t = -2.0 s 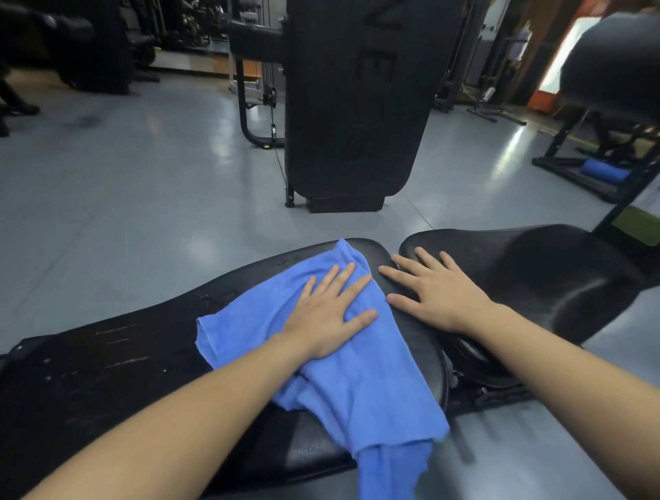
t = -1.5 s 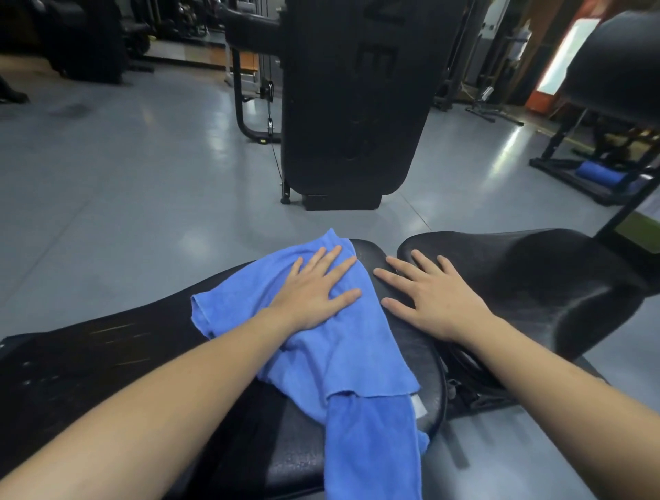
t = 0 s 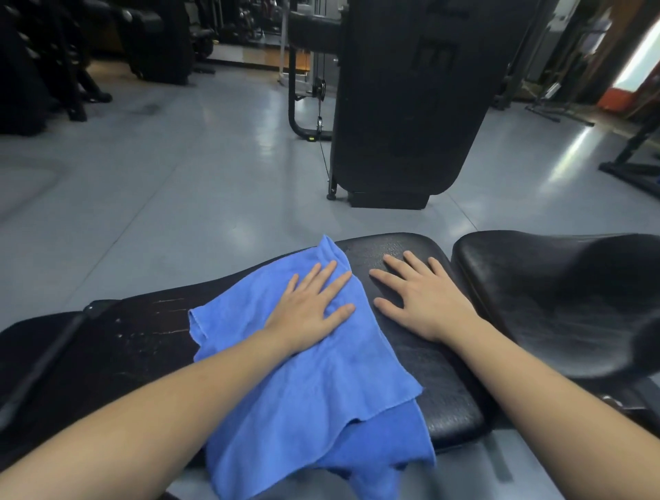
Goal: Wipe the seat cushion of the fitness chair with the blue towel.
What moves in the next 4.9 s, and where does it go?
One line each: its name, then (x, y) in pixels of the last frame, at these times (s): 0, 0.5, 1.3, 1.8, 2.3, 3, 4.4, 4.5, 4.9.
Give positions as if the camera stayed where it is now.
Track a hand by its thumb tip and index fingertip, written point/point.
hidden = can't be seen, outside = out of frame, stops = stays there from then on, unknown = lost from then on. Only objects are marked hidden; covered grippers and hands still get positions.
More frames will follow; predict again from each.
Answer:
blue towel: (315, 371) (321, 380) (308, 383) (259, 407) (258, 382) (232, 407) (211, 420) (208, 424) (213, 395)
left hand: (350, 305)/(349, 271) (375, 316)/(375, 276) (331, 319)/(330, 282) (297, 350)/(296, 308) (282, 296)/(282, 267) (276, 360)/(283, 316) (247, 373)/(250, 329) (243, 378)/(248, 334) (234, 331)/(237, 299)
right hand: (379, 298)/(372, 267) (383, 289)/(375, 264) (369, 294)/(366, 264) (313, 302)/(310, 275) (312, 302)/(309, 274) (313, 302)/(311, 275) (306, 308)/(309, 280) (307, 309)/(309, 281) (291, 316)/(296, 284)

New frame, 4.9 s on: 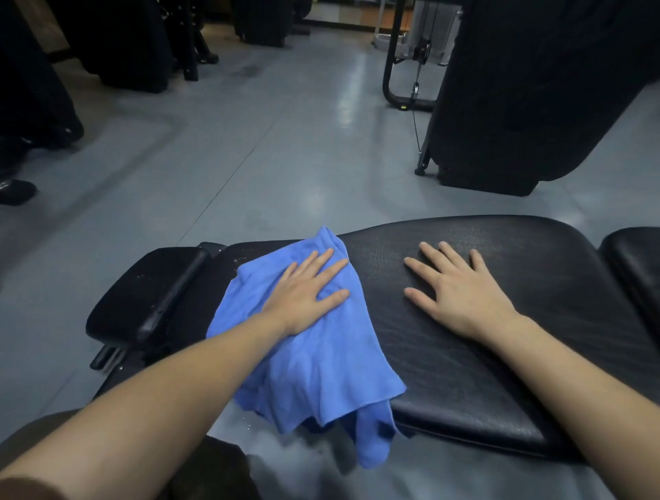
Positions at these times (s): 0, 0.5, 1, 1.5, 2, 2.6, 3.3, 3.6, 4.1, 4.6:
blue towel: (318, 345) (311, 339) (278, 364) (282, 336) (282, 338) (262, 352) (264, 331) (250, 341) (237, 338) (230, 327)
left hand: (343, 291)/(345, 260) (339, 276)/(340, 247) (315, 332)/(321, 293) (313, 279)/(315, 250) (309, 271)/(310, 245) (295, 311)/(297, 278) (279, 267)/(276, 244) (266, 297)/(268, 267) (253, 292)/(253, 266) (246, 266)/(246, 244)
right hand: (409, 286)/(408, 255) (354, 285)/(355, 257) (353, 286)/(357, 256) (353, 286)/(355, 255) (352, 286)/(354, 255) (351, 285)/(355, 254) (311, 291)/(316, 261) stops

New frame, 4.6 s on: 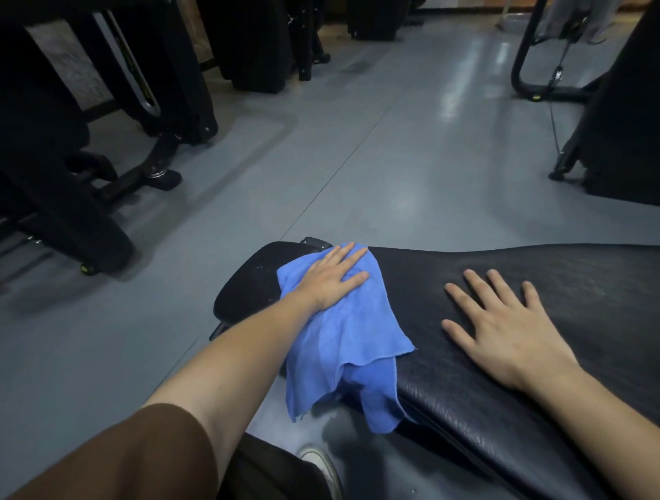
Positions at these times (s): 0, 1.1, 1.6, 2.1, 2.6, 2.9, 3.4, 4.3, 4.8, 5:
blue towel: (340, 335) (346, 340) (341, 323) (381, 321) (391, 323) (394, 324) (395, 322) (452, 331) (511, 330) (485, 334)
left hand: (363, 273)/(363, 249) (370, 283)/(368, 257) (385, 258)/(379, 245) (471, 276)/(463, 252) (482, 273)/(477, 252) (486, 272)/(478, 251) (490, 272)/(465, 256) (589, 273)/(543, 258) outside/(620, 247) (619, 267)/(564, 259)
right hand: (448, 320)/(451, 281) (448, 320)/(451, 280) (445, 322)/(451, 287) (466, 315)/(472, 307) (489, 289)/(488, 289) (497, 285)/(498, 291) (624, 392)/(610, 350) outside stops

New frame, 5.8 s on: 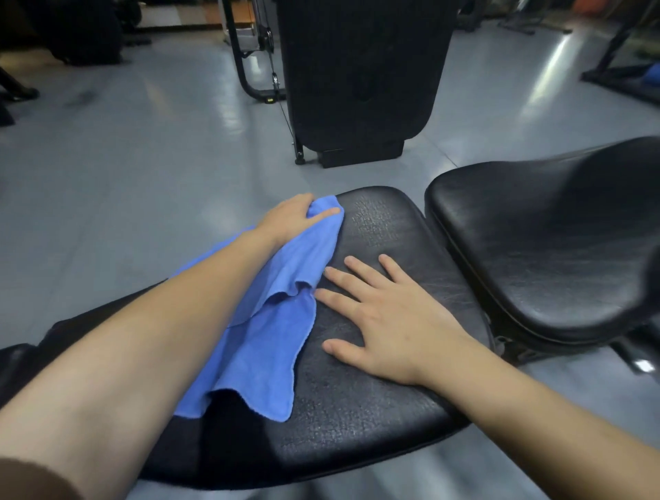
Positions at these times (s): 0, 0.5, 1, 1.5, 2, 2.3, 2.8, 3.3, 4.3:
blue towel: (270, 304) (292, 285) (254, 311) (266, 307) (317, 290) (316, 287) (301, 281) (302, 283) (349, 296)
left hand: (335, 209)/(313, 218) (374, 200)/(361, 195) (317, 218)/(311, 209) (327, 217)/(322, 200) (412, 211)/(406, 193) (399, 208)/(400, 182) (250, 245)/(250, 225) (189, 271)/(195, 258) (196, 269)/(197, 264)
right hand: (324, 340)/(315, 283) (325, 338)/(318, 288) (323, 340)/(318, 285) (326, 334)/(321, 273) (341, 293)/(359, 240) (342, 286)/(365, 234) (335, 300)/(348, 254) (279, 231)/(292, 202) (354, 242)/(384, 208)

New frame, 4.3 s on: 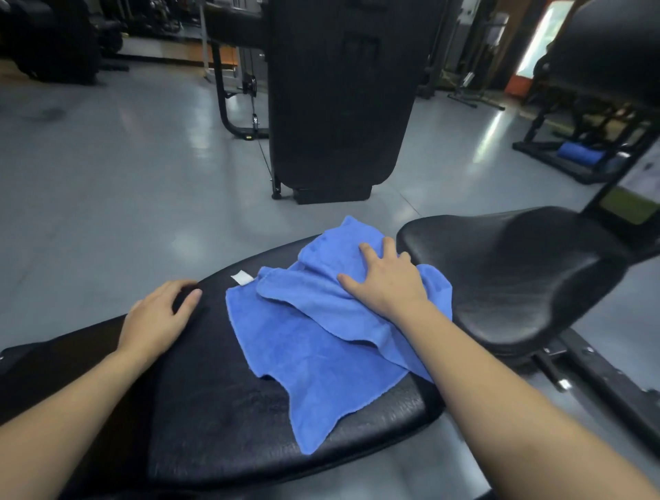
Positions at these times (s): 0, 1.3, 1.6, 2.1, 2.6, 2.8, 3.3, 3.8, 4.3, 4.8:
blue towel: (335, 320) (337, 357) (334, 358) (355, 403) (351, 390) (358, 387) (323, 394) (239, 406) (210, 419) (221, 426)
left hand: (195, 292)/(194, 288) (195, 292)/(194, 288) (195, 292)/(193, 289) (196, 292)/(192, 288) (195, 291)/(193, 288) (194, 291)/(192, 290) (192, 291)/(192, 289) (189, 289)/(192, 287) (175, 303)/(184, 292) (235, 496)/(238, 392)
right hand: (342, 273)/(366, 246) (343, 290)/(379, 261) (362, 323)/(389, 282) (368, 459)/(389, 356) (366, 460)/(365, 359) (355, 464)/(349, 373) (308, 495)/(293, 387) (166, 474)/(156, 398) outside/(143, 399) (252, 469)/(255, 352)

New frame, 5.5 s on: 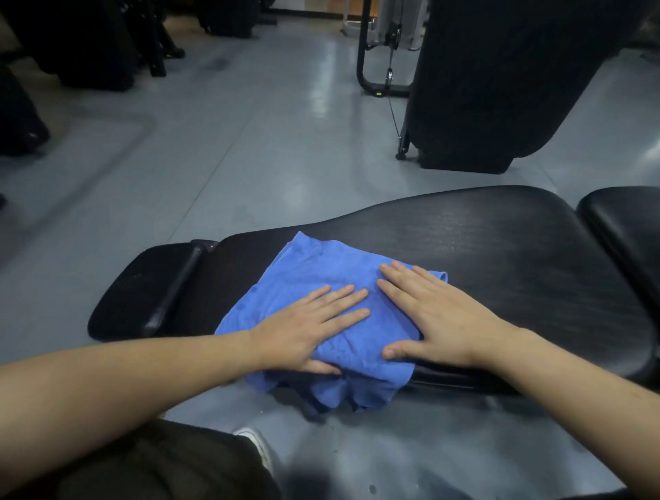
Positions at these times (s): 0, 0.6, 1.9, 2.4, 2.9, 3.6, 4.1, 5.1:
blue towel: (335, 320) (263, 307) (258, 311) (237, 306) (248, 314) (244, 321) (238, 301) (152, 327)
left hand: (343, 367)/(364, 305) (276, 347)/(293, 294) (284, 346)/(299, 286) (235, 347)/(243, 288) (267, 347)/(272, 283) (240, 283)/(225, 255) (250, 241)/(241, 225) (137, 304)/(154, 280)
right hand: (383, 351)/(379, 273) (319, 324)/(324, 262) (316, 321)/(319, 264) (319, 321)/(322, 264) (319, 321)/(323, 264) (272, 297)/(285, 248) (270, 286)/(282, 245) (267, 288)/(279, 248)

